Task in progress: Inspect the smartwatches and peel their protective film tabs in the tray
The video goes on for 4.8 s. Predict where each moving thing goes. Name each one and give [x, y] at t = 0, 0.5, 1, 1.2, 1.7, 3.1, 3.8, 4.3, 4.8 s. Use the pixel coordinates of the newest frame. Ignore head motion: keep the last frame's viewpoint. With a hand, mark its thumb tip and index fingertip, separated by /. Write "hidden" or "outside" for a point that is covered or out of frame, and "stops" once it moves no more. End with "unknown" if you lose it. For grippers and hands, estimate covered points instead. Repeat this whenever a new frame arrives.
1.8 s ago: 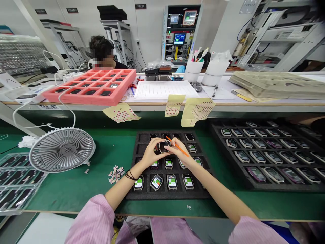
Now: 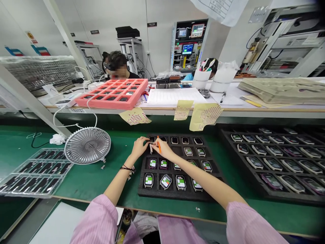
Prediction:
orange pry stick: [159, 145] [206, 146] [205, 147] [207, 147] [207, 141] [186, 146] stops
silver smartwatch: [188, 151] [188, 151] [191, 150] [191, 150] [183, 142] [163, 147] stops
silver smartwatch: [201, 152] [201, 152] [201, 151] [201, 150] [196, 141] [176, 148] stops
left hand: [148, 142]/[150, 140] [160, 141]/[164, 139] [194, 147]/[189, 147] [193, 147]/[191, 151] [181, 137]/[183, 141] [165, 147]/[166, 142] [164, 146]/[166, 143] [168, 150]/[166, 142] [165, 147]/[165, 142]
right hand: [151, 145]/[157, 145] [200, 144]/[203, 146] [201, 144]/[199, 147] [200, 144]/[199, 147] [197, 142]/[194, 137] [178, 146]/[176, 144] [179, 145]/[176, 145] [176, 150]/[175, 144] [176, 149]/[175, 145]

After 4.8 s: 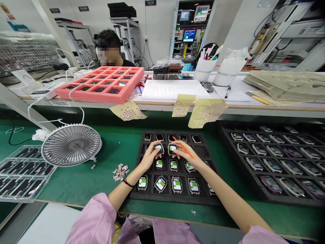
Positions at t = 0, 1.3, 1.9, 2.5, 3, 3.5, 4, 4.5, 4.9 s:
silver smartwatch: [158, 148] [158, 150] [159, 149] [159, 146] [157, 151] [159, 149] [160, 148] [160, 147] [166, 154]
left hand: [161, 148]/[161, 141] [160, 146]/[162, 144] [164, 152]/[163, 141] [161, 148]/[160, 138] [159, 145]/[162, 145] [165, 151]/[163, 141] [159, 146]/[160, 139] [165, 153]/[159, 138] [169, 158]/[169, 147]
right hand: [173, 150]/[172, 145] [175, 146]/[174, 145] [173, 153]/[173, 144] [175, 148]/[173, 143] [176, 145]/[176, 145] [173, 152]/[174, 144] [174, 149]/[174, 144] [175, 147]/[175, 143] [171, 147]/[166, 146]

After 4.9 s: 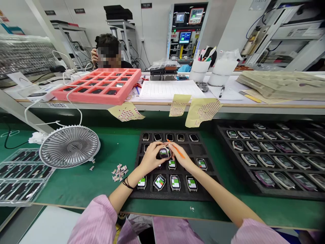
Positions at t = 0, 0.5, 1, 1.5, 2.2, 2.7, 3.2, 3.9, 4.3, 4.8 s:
orange pry stick: [177, 150] [177, 154] [178, 154] [177, 155] [187, 155] [187, 155] [189, 156] [187, 157] stops
right hand: [169, 146]/[164, 145] [167, 156]/[160, 151] [166, 159]/[162, 154] [165, 155]/[161, 150] [184, 146]/[172, 154] [181, 146]/[171, 154] [184, 146]/[173, 157] [181, 147]/[171, 157] stops

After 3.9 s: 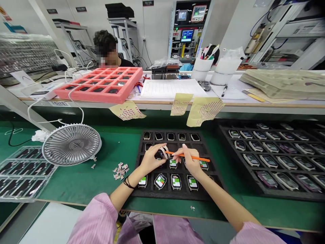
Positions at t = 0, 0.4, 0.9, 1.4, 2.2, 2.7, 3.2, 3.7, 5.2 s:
orange pry stick: [188, 157] [188, 156] [187, 156] [186, 156] [186, 154] [191, 153] [191, 154] [191, 150] [194, 157]
silver smartwatch: [166, 151] [166, 152] [166, 151] [166, 151] [165, 151] [167, 151] [166, 152] [166, 150] [178, 152]
right hand: [183, 147]/[172, 157] [181, 146]/[172, 157] [181, 147]/[172, 157] [182, 147]/[172, 159] [181, 144]/[173, 160] [186, 143]/[179, 160] [186, 143]/[180, 160] [180, 143]/[181, 152] [179, 152]/[190, 155]

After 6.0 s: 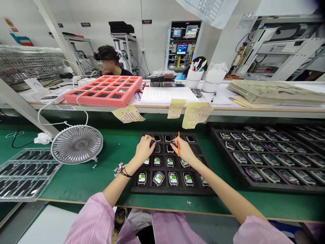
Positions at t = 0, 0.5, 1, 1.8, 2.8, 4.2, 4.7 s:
orange pry stick: [179, 144] [162, 157] [160, 157] [185, 131] [187, 133] stops
purple smartwatch: [146, 161] [147, 161] [146, 160] [163, 131] stops
purple smartwatch: [157, 161] [157, 162] [156, 161] [174, 133] stops
left hand: [154, 143]/[155, 142] [150, 159]/[147, 157] [148, 167]/[151, 156] [164, 127]/[166, 127] [168, 130]/[168, 129] [167, 132]/[166, 125] [166, 129]/[167, 125]
right hand: [170, 145]/[176, 145] [158, 161]/[160, 158] [155, 157]/[158, 157] [176, 128]/[181, 133] [177, 133]/[184, 135] [175, 137]/[182, 135] [175, 136]/[183, 136]

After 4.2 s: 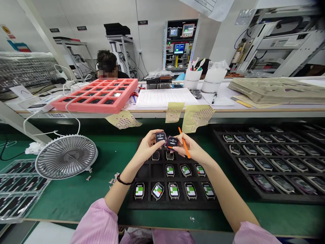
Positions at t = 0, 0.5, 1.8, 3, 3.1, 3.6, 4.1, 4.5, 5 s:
left hand: [165, 141]/[163, 132] [164, 138]/[164, 133] [162, 135]/[164, 136] [162, 136]/[164, 133] [161, 136]/[164, 134] [160, 135]/[164, 135] [165, 144]/[165, 132] [161, 136]/[165, 136] [166, 143]/[165, 133]
right hand: [174, 148]/[182, 144] [174, 146]/[182, 144] [176, 141]/[186, 143] [173, 147]/[183, 144] [174, 146]/[183, 143] [174, 147]/[183, 143] [177, 138]/[186, 143] stops

